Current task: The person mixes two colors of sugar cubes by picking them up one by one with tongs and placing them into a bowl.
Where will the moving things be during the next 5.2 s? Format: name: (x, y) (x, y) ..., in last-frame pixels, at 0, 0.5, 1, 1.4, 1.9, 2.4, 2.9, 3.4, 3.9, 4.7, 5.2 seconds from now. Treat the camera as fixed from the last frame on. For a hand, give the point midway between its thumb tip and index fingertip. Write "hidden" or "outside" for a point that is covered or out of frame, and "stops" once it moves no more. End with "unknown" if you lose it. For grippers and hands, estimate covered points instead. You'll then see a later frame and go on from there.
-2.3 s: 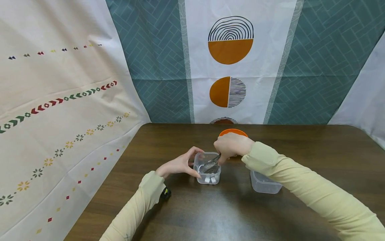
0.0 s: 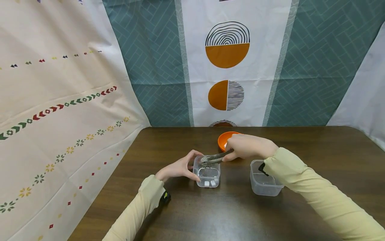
metal tongs: (217, 158) (232, 144) (241, 143) (242, 144) (238, 145) (222, 154) (215, 164) (213, 167) stops
white sugar cube: (204, 161) (219, 144) (231, 142) hidden hidden hidden hidden hidden hidden hidden hidden
white sugar cube: (206, 183) (206, 183) (206, 183) (206, 183) (206, 183) (206, 183) (206, 183) (206, 183) (206, 183) (206, 183) (205, 170)
right hand: (229, 160) (244, 147) (252, 147) (252, 148) (246, 150) (234, 156) (226, 162) (223, 168) (220, 168) (219, 170) (221, 167)

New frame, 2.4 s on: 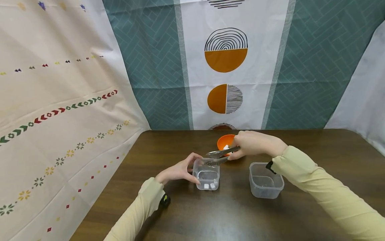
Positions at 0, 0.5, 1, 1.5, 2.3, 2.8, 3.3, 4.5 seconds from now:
metal tongs: (221, 156) (215, 166) (212, 169) (211, 170) (211, 173) (211, 170) (212, 165) (230, 141)
white sugar cube: (206, 186) (206, 186) (206, 186) (206, 186) (206, 186) (204, 172) (205, 167) (220, 141)
right hand: (233, 158) (225, 164) (222, 170) (219, 170) (218, 172) (220, 169) (223, 165) (242, 143)

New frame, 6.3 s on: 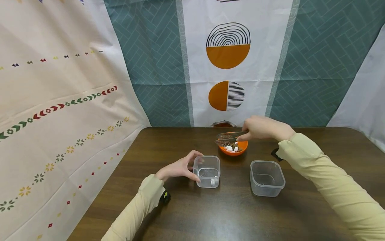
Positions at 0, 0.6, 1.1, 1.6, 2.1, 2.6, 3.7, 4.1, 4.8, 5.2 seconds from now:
metal tongs: (232, 137) (223, 151) (215, 160) (213, 167) (213, 169) (212, 170) (214, 163) (217, 161) (237, 138) (243, 135)
white sugar cube: (212, 181) (212, 181) (212, 181) (212, 181) (212, 181) (212, 181) (205, 167) (205, 165) (225, 139) (233, 137)
right hand: (243, 141) (236, 150) (224, 158) (223, 163) (222, 165) (219, 168) (225, 163) (230, 162) (247, 142) (253, 139)

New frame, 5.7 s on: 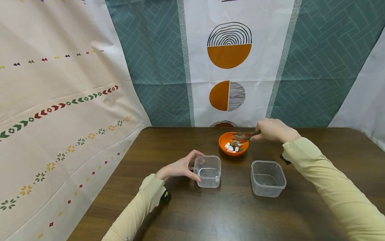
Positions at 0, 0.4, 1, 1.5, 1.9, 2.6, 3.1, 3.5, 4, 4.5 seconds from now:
metal tongs: (247, 135) (239, 138) (218, 152) (214, 166) (213, 169) (213, 173) (211, 170) (213, 167) (217, 161) (229, 140)
white sugar cube: (217, 179) (217, 179) (217, 179) hidden hidden hidden hidden (207, 168) (206, 162) (217, 140)
right hand: (256, 140) (248, 141) (230, 153) (221, 163) (219, 164) (216, 167) (220, 168) (224, 168) (229, 161) (240, 145)

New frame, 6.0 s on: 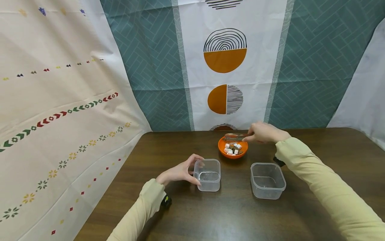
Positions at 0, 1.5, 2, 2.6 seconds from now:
metal tongs: (239, 137) (285, 143) (282, 144) hidden
right hand: (246, 143) (287, 152) (286, 153) unknown

